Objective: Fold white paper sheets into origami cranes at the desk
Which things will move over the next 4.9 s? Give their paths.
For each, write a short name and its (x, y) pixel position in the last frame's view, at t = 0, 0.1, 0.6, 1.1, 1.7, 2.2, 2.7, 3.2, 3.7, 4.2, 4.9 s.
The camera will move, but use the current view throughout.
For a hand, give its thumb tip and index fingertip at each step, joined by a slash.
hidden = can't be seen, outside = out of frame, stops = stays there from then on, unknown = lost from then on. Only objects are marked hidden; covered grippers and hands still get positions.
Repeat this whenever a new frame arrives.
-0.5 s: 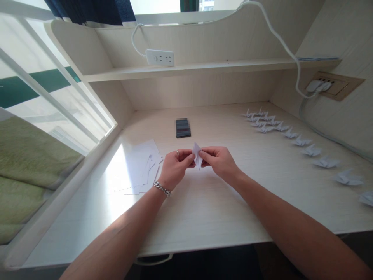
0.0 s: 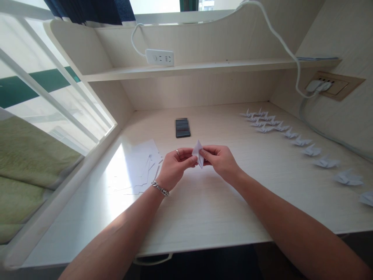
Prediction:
partly folded white paper crane: (199, 154) (198, 154) (197, 154) (197, 153) (198, 152) (197, 154) (198, 155) (198, 158) (196, 157) (194, 159) (197, 164)
left hand: (199, 158)/(198, 152) (199, 158)/(197, 152) (199, 157)/(195, 154) (202, 157)/(194, 152) (202, 159)/(196, 150) (201, 166)/(197, 153) (196, 156)/(194, 150) (197, 157)/(195, 156) (194, 155)/(193, 154) (198, 158)/(196, 158) (200, 162)/(198, 164)
right hand: (198, 150)/(193, 150) (198, 150)/(193, 150) (196, 152)/(191, 151) (197, 152)/(193, 151) (197, 150)/(197, 148) (195, 153)/(197, 151) (197, 152)/(197, 152) (195, 155)/(195, 154) (195, 156)/(195, 154) (194, 157)/(196, 158) (196, 154)/(195, 155)

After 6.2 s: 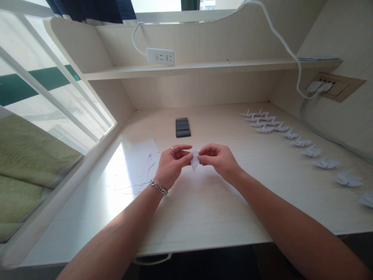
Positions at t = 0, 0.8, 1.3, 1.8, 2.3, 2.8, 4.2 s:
left hand: (196, 155)/(192, 148) (199, 157)/(198, 159) (194, 156)/(193, 161) (197, 156)/(195, 157) (195, 157)/(193, 163) stops
right hand: (197, 158)/(199, 155) (197, 154)/(197, 156) (198, 153)/(198, 156) (200, 150)/(200, 153) (197, 154)/(198, 159) (194, 162)/(197, 160) (197, 159)/(196, 163)

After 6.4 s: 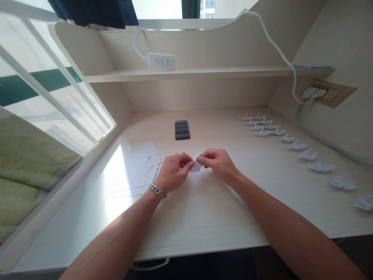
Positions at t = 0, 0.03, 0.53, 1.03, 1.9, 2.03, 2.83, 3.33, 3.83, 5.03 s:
partly folded white paper crane: (196, 166) (196, 166) (193, 156) (195, 155) (196, 153) (196, 153) (196, 155) (196, 156) (195, 159) (197, 166)
left hand: (193, 163)/(193, 166) (193, 163)/(193, 166) (193, 155)/(190, 159) (198, 158)/(194, 158) (198, 158)/(195, 157) (198, 158)/(195, 158) (198, 159)/(195, 158) (194, 157)/(193, 157) (196, 158)/(194, 159) (196, 161)/(195, 156)
right hand: (196, 159)/(197, 162) (196, 158)/(197, 161) (195, 158)/(197, 156) (196, 157)/(195, 151) (198, 155)/(196, 150) (197, 155)/(197, 151) (194, 158)/(200, 154) (190, 167)/(195, 159) (195, 156)/(197, 157) (196, 154)/(197, 153)

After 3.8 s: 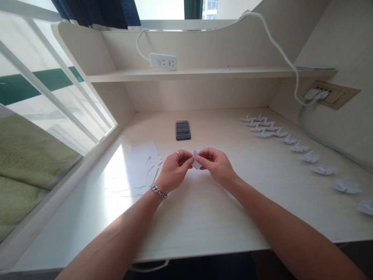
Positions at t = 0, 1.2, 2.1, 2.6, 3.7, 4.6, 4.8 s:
partly folded white paper crane: (196, 160) (198, 167) (199, 170) (198, 171) (192, 162) (193, 167) (193, 168)
right hand: (196, 157)/(198, 158) (197, 155)/(199, 153) (198, 155)/(202, 152) (194, 166)/(202, 161) (191, 169)/(196, 174) (191, 164)/(196, 169) (192, 165)/(196, 170)

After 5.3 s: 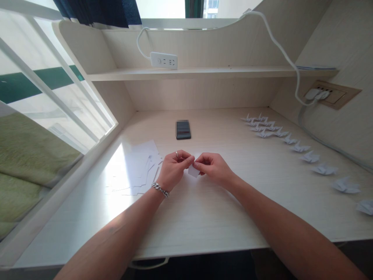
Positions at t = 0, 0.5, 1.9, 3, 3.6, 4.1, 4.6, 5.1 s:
partly folded white paper crane: (194, 170) (194, 168) (196, 158) (194, 158) (191, 157) (191, 158) (192, 157) (195, 159)
left hand: (196, 158)/(193, 162) (197, 158)/(195, 161) (198, 161)/(195, 162) (193, 155)/(195, 158) (191, 154)/(189, 158) (195, 155)/(189, 157) (196, 156)/(190, 152) (200, 161)/(195, 157)
right hand: (192, 164)/(196, 168) (193, 163)/(194, 165) (198, 157)/(200, 153) (196, 164)/(197, 162) (193, 163)/(200, 164) (193, 163)/(202, 162) (193, 163)/(198, 165) (196, 158)/(201, 162)

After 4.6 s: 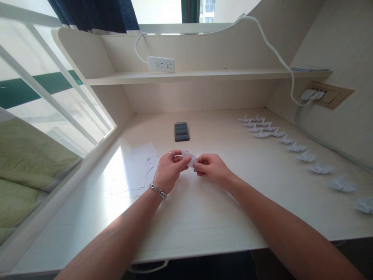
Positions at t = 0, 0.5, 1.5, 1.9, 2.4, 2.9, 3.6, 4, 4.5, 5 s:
right hand: (191, 165)/(196, 167) (193, 160)/(198, 163) (192, 158)/(193, 164) (194, 157)/(195, 163) (190, 161)/(193, 166) (190, 163)/(194, 165) (195, 158)/(192, 156) (195, 159)/(192, 156) (194, 159)/(190, 155) (188, 163)/(187, 163)

